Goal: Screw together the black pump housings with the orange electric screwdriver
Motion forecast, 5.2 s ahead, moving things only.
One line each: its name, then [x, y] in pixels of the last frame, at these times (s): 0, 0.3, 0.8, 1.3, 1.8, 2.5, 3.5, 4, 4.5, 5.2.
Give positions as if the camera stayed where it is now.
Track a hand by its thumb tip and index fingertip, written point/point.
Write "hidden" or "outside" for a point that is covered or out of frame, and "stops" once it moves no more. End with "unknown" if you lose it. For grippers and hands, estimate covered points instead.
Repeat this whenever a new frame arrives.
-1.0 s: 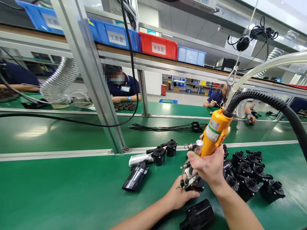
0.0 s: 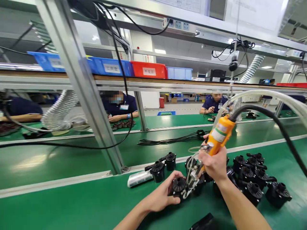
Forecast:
orange electric screwdriver: [217, 139] [218, 133] [228, 135] [241, 138] [228, 137] [210, 141] [215, 145] [215, 145] [189, 155] [261, 147]
black pump housing: [178, 187] [188, 189] [198, 187] stops
black pump housing: [158, 171] [158, 171] [158, 172] [189, 204] [189, 203] [190, 205] [192, 206] [192, 208] [194, 209] [180, 187]
left hand: [180, 205]/[184, 180] [189, 208]/[190, 183] [159, 168]/[161, 165] [194, 212]/[194, 197] [195, 210]/[192, 199] [196, 207]/[194, 200] [199, 227]/[199, 197] [200, 225]/[199, 194] [200, 225]/[201, 198] [179, 189]/[179, 168]

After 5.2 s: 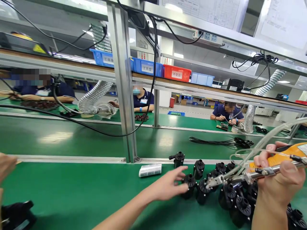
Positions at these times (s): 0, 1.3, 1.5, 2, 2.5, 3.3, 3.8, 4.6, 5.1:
orange electric screwdriver: [283, 160] [232, 137] stops
rolled sheet of labels: [150, 170] [155, 173] [157, 174] [157, 170] [158, 170] [158, 172] [161, 172] stops
small silver label: hidden hidden hidden hidden hidden hidden [161, 154] [163, 148] [163, 147]
left hand: [187, 187]/[188, 168] [156, 179]/[156, 171] [157, 170]/[157, 166] [155, 173]/[156, 165] [156, 168]/[153, 161] [156, 167]/[154, 169] [158, 168]/[156, 170] [159, 169]/[157, 167] [159, 168]/[157, 166]
right hand: [277, 158]/[278, 146] [226, 141]/[240, 132] [210, 150]/[216, 138] [164, 160]/[166, 157] [161, 162]/[163, 158] [161, 162]/[164, 161] [161, 167]/[160, 159] [164, 166]/[162, 152] [164, 166]/[162, 151]

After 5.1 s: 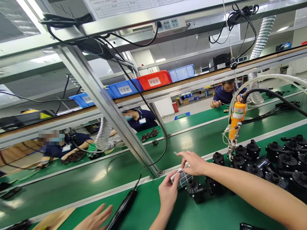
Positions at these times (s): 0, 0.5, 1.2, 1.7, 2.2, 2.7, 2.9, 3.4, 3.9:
black pump housing: [195, 190] [195, 190] [195, 190] [189, 179] [190, 183] [190, 183] [190, 182] [192, 183] [196, 221]
rolled sheet of labels: [182, 178] [181, 178] [179, 179] [176, 181] [172, 182] stops
small silver label: hidden hidden hidden [198, 169] [193, 189] [193, 188] [193, 188] [194, 192] hidden
small silver label: [176, 153] [177, 154] [171, 162] hidden hidden hidden hidden [190, 159] [201, 150]
left hand: [180, 173]/[179, 171] [180, 174]/[178, 172] [174, 172]/[175, 168] [188, 179]/[186, 172] [187, 185]/[188, 172] [187, 185]/[189, 171] [187, 186]/[189, 171] [185, 189]/[188, 173] [187, 229]/[196, 208]
right hand: [184, 170]/[176, 157] [185, 170]/[177, 157] [183, 175]/[172, 166] [201, 166]/[197, 152] [193, 184]/[191, 165] [194, 183]/[191, 165] [194, 183]/[191, 165] [191, 195]/[191, 160] [212, 174]/[201, 152]

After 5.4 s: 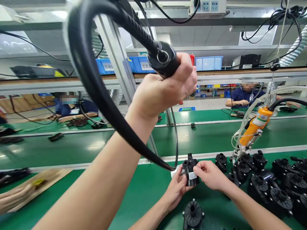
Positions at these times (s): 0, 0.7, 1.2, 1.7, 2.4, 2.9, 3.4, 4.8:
black pump housing: [191, 172] [189, 172] [190, 172] [193, 174] [172, 202] stops
rolled sheet of labels: [176, 172] [176, 172] [176, 172] [176, 172] [184, 174] [186, 174] [185, 176] [189, 173]
left hand: [186, 168]/[189, 158] [186, 174]/[188, 163] [185, 178]/[187, 162] [198, 190]/[189, 163] [184, 171]/[182, 167] [183, 168]/[183, 166] [185, 171]/[184, 174] [188, 174]/[186, 178]
right hand: [193, 168]/[198, 175] [193, 170]/[197, 175] [197, 177]/[195, 162] [195, 187]/[191, 168] [195, 178]/[191, 173] [195, 175]/[193, 172] [193, 170]/[194, 177] [192, 173]/[193, 155]

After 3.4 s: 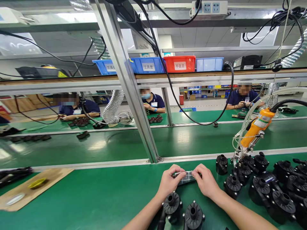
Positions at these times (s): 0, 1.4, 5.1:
black pump housing: [232, 186] [232, 186] [224, 203]
left hand: [185, 172]/[184, 175] [188, 175]/[187, 179] [215, 226]/[221, 188]
right hand: [194, 171]/[194, 178] [192, 175]/[194, 156] [227, 178]/[230, 159]

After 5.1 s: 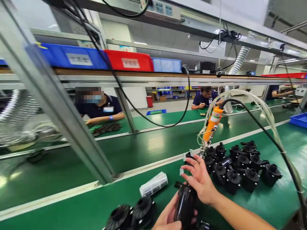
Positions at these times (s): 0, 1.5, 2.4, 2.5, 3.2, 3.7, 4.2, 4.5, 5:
black pump housing: [185, 203] [176, 200] [169, 205] [164, 207] [144, 213] stops
black pump housing: [188, 163] [188, 163] [188, 163] [188, 163] [177, 168] [174, 199] [176, 201] stops
small silver label: hidden hidden hidden hidden hidden [186, 184] [179, 204] stops
small silver label: hidden hidden hidden hidden hidden [182, 165] [180, 172] [180, 172] [181, 175]
left hand: outside/[188, 188] [185, 208]/[176, 186] outside/[196, 200] outside/[191, 194] [178, 203]/[163, 180] [183, 217]/[169, 183] [184, 224]/[177, 185] stops
right hand: [190, 177]/[193, 157] [184, 202]/[180, 180] [189, 172]/[187, 157] [188, 169]/[187, 154] [175, 177]/[180, 156] [183, 185]/[186, 170] [181, 198]/[182, 176] [181, 197]/[183, 176] [178, 199]/[183, 180]

